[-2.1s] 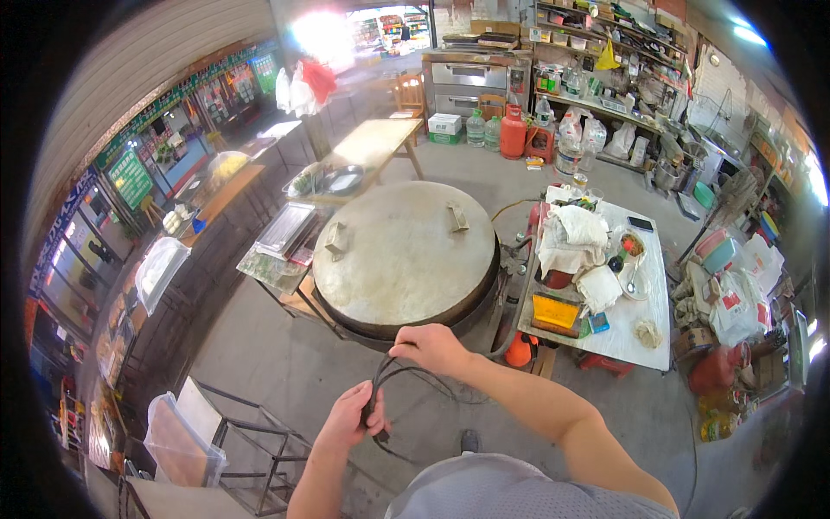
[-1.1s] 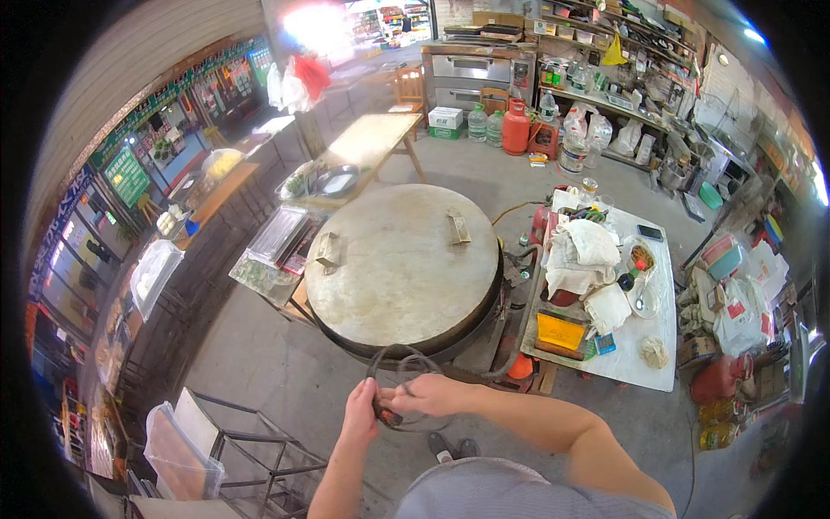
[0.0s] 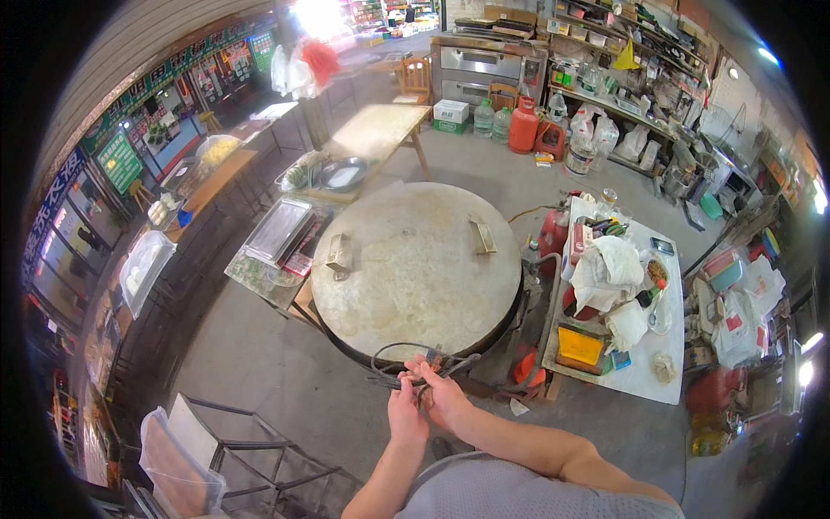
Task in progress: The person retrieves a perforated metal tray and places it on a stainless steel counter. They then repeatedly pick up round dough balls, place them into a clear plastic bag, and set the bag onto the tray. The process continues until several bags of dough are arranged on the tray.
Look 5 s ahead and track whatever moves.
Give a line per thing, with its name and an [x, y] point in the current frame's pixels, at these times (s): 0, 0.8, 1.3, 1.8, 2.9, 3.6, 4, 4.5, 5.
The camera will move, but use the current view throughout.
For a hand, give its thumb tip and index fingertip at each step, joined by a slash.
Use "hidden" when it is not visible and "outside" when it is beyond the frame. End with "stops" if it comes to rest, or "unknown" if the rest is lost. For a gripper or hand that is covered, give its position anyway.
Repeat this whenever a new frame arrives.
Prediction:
black power cable: [412, 368] [468, 385] [430, 362] [361, 394] [492, 388] [494, 378] [490, 391] [497, 390] [488, 389]
left hand: [402, 377]/[412, 379] [484, 419]/[479, 419] [407, 371]/[419, 402] [311, 380]/[341, 415] [518, 396]/[502, 406] [522, 388]/[509, 397] [494, 401]/[495, 388] stops
right hand: [426, 365]/[412, 365] [469, 344]/[466, 357] [489, 365]/[462, 380] [426, 447]/[398, 420] [516, 353]/[508, 357] [514, 334]/[514, 340] [510, 365]/[524, 362] [527, 367]/[535, 375] [504, 380]/[508, 380]

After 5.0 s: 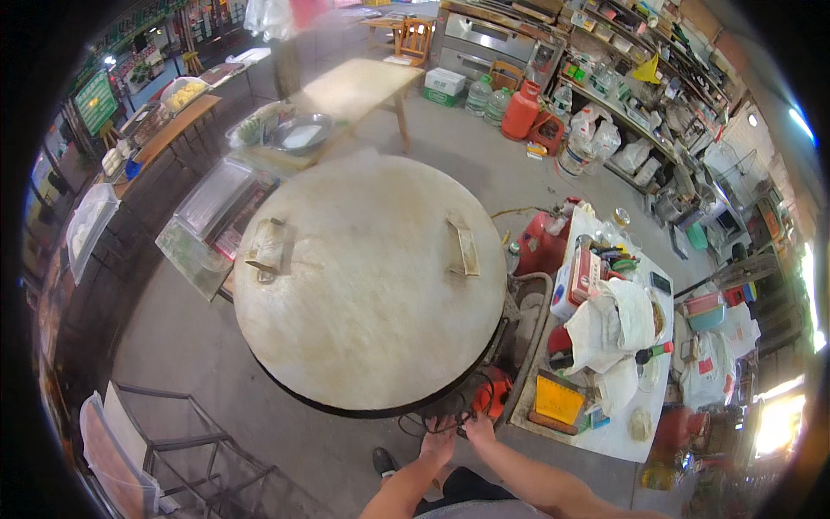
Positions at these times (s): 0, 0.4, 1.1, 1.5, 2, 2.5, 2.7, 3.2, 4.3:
metal frame stand: [240, 483] [240, 483] [240, 483] [240, 483] [240, 483] [240, 483] [240, 483] [240, 483] [265, 491]
left hand: [449, 440]/[454, 423] [444, 440]/[454, 420] [445, 445]/[456, 425] [432, 463]/[440, 446] [413, 484]/[398, 459] outside/[288, 517] outside outside outside
right hand: [461, 416]/[466, 413] [497, 364]/[490, 365] [491, 379]/[501, 374] [489, 419]/[493, 397] [388, 467]/[368, 477] [352, 472]/[353, 470] [360, 458]/[362, 460] [255, 502]/[245, 493] outside

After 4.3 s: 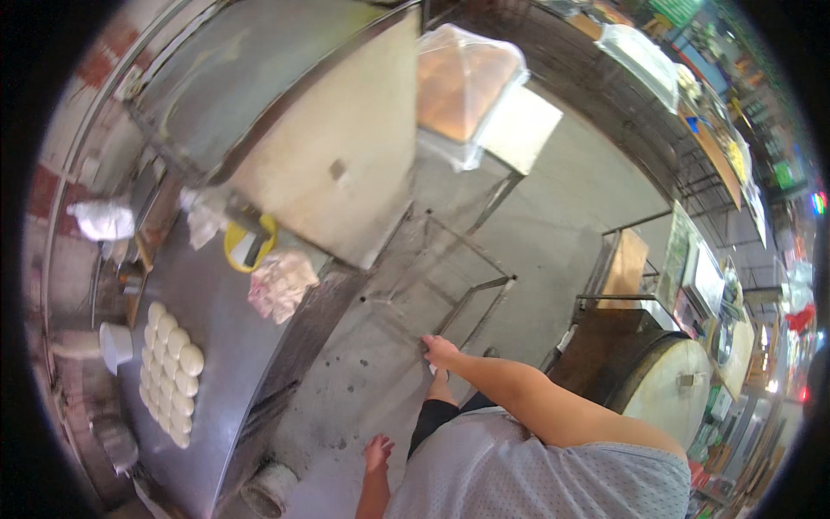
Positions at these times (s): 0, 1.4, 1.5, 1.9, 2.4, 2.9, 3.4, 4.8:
perforated metal tray: [713, 106] [713, 106] [713, 106] [713, 106] [713, 106] [713, 106] [715, 110] [660, 43]
white price sign marked 5: hidden [715, 105] [715, 105] [715, 105] [715, 105] [715, 105] [718, 106] [592, 34]
left hand: [379, 434]/[382, 434] [531, 202]/[530, 208] [547, 170]/[544, 175] [565, 137]/[563, 141] [578, 145]/[572, 148] [613, 77]/[610, 80] [627, 120]/[627, 122] [608, 39]/[597, 24]
right hand: [426, 351]/[422, 339] [638, 284]/[636, 286] [641, 275]/[638, 275] [648, 219]/[647, 219] [679, 171]/[676, 172] [709, 157]/[703, 162] [715, 128]/[707, 135] [671, 71]/[665, 70]

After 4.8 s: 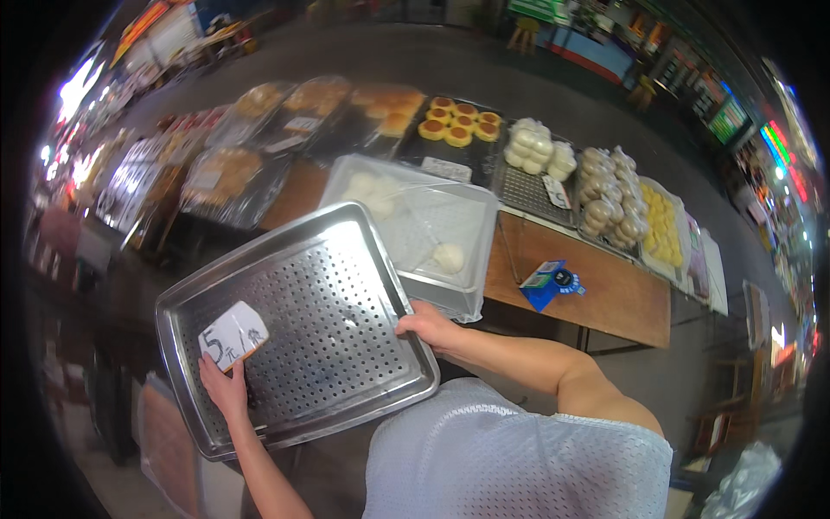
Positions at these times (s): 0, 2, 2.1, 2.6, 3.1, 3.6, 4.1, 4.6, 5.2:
perforated metal tray: [298, 331] [236, 330] [227, 332] [150, 419] outside outside outside outside outside
white price sign marked 5: [233, 336] [149, 409] [147, 414] [147, 414] [147, 414] [147, 414] [147, 414] hidden hidden
left hand: [235, 364]/[204, 353] [143, 436]/[145, 434] [151, 440]/[154, 437] [197, 463]/[204, 455] outside outside outside outside unknown
right hand: [398, 328]/[388, 323] [275, 351]/[284, 343] [267, 349]/[275, 343] [184, 367]/[186, 360] [221, 510]/[223, 504] outside outside/[247, 510] outside outside

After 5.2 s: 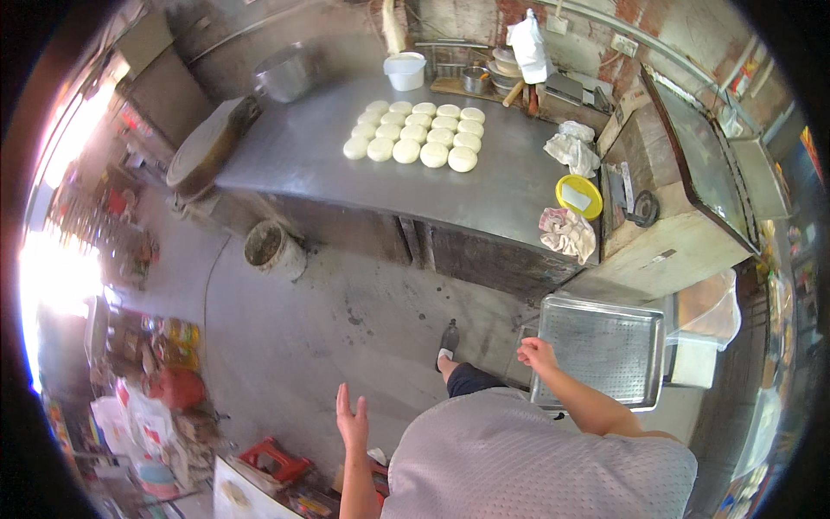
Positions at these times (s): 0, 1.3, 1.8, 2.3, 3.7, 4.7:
row of four white dough buns: [467, 138] [463, 133] [439, 117] [438, 123] stops
clear plastic bag: hidden hidden hidden hidden [519, 196] [449, 176]
left hand: [362, 401]/[344, 386] [451, 152]/[456, 136] [425, 147]/[431, 138] [413, 151]/[414, 142] [501, 176]/[504, 180] [435, 156]/[435, 159]
right hand: [521, 346]/[519, 341] [467, 134]/[481, 132] [442, 127]/[456, 114] [436, 133]/[456, 126] [512, 207]/[510, 208] [489, 169]/[475, 175]

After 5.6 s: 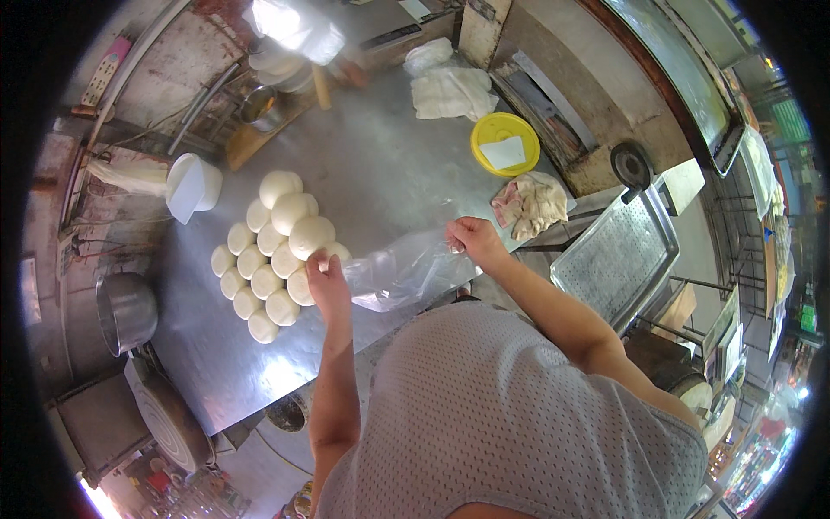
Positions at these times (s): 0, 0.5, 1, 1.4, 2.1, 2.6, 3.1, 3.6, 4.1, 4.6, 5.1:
clear plastic bag: [402, 270] [424, 249] [440, 225] [420, 218] [434, 232] [418, 128] [432, 240] [435, 230] [429, 220] stops
left hand: [329, 254]/[322, 250] [424, 237]/[435, 235] [407, 231]/[409, 232] [330, 251]/[332, 256] [417, 218]/[399, 187] [325, 209]/[320, 190] [371, 231]/[367, 235] [406, 228]/[409, 221] [390, 241]/[387, 223] [412, 246]/[409, 241] [403, 267]/[393, 228]
right hand: [449, 228]/[450, 242] [433, 238]/[441, 239] [452, 229]/[454, 232] [498, 175]/[495, 181] [435, 208]/[453, 203] [515, 126]/[505, 110] [477, 197]/[460, 180] [462, 223]/[460, 220] [493, 197]/[466, 180] [466, 241]/[461, 240] [484, 232]/[465, 191]

